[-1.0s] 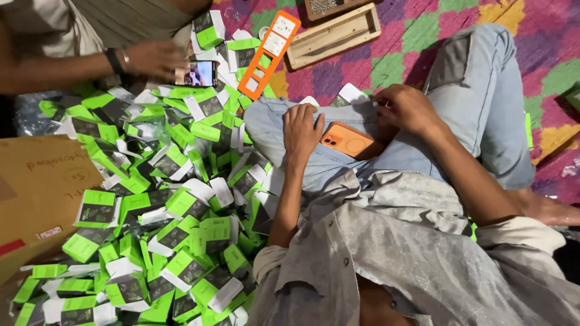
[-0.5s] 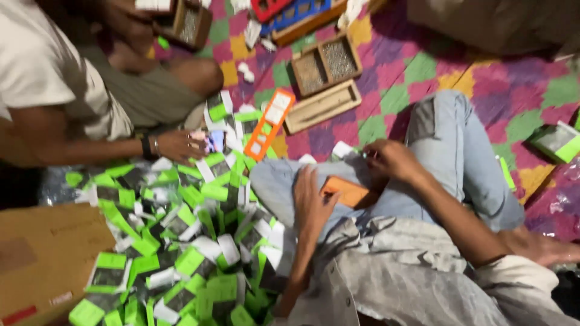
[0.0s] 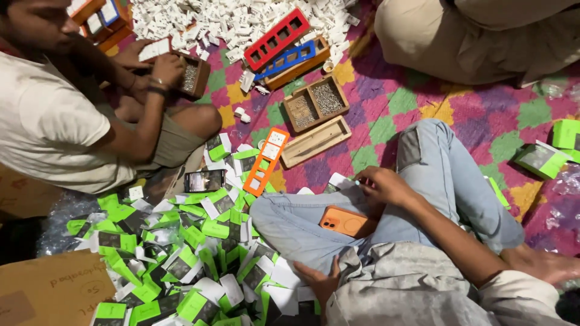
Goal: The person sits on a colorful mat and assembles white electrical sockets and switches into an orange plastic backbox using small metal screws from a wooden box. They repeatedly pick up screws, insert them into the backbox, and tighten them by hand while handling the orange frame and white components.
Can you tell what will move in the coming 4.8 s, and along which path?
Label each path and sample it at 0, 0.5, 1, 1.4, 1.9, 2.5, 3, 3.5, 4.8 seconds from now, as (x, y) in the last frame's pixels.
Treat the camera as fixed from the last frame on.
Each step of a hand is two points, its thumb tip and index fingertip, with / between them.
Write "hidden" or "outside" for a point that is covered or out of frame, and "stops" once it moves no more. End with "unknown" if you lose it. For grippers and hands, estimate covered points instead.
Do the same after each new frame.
smartphone in orange case: (346, 222) (346, 222) (346, 222) (351, 226) (344, 223) (342, 179) (342, 156) stops
left hand: (334, 248)/(285, 252) (339, 251)/(287, 255) (350, 234)/(345, 197) (338, 223)/(350, 207) (337, 233)/(335, 236) (293, 192)/(279, 185) (309, 198)/(302, 196) stops
right hand: (359, 188)/(353, 178) (349, 180)/(346, 172) (345, 166)/(352, 156) (356, 188)/(355, 176) (336, 197)/(338, 203) (362, 167)/(330, 182) (350, 182)/(343, 153) (353, 169)/(340, 157) (353, 178)/(342, 151)

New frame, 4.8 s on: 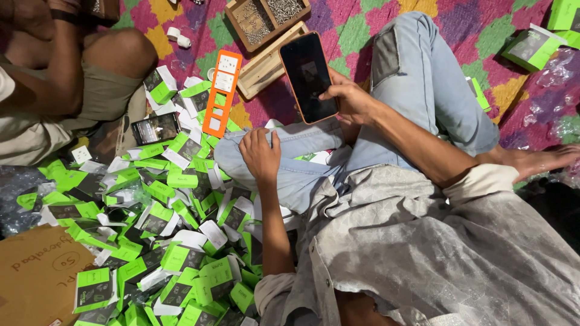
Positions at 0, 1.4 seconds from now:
smartphone in orange case: (309, 78) (341, 52)
right hand: (322, 97)/(307, 65) (343, 10)/(324, 33)

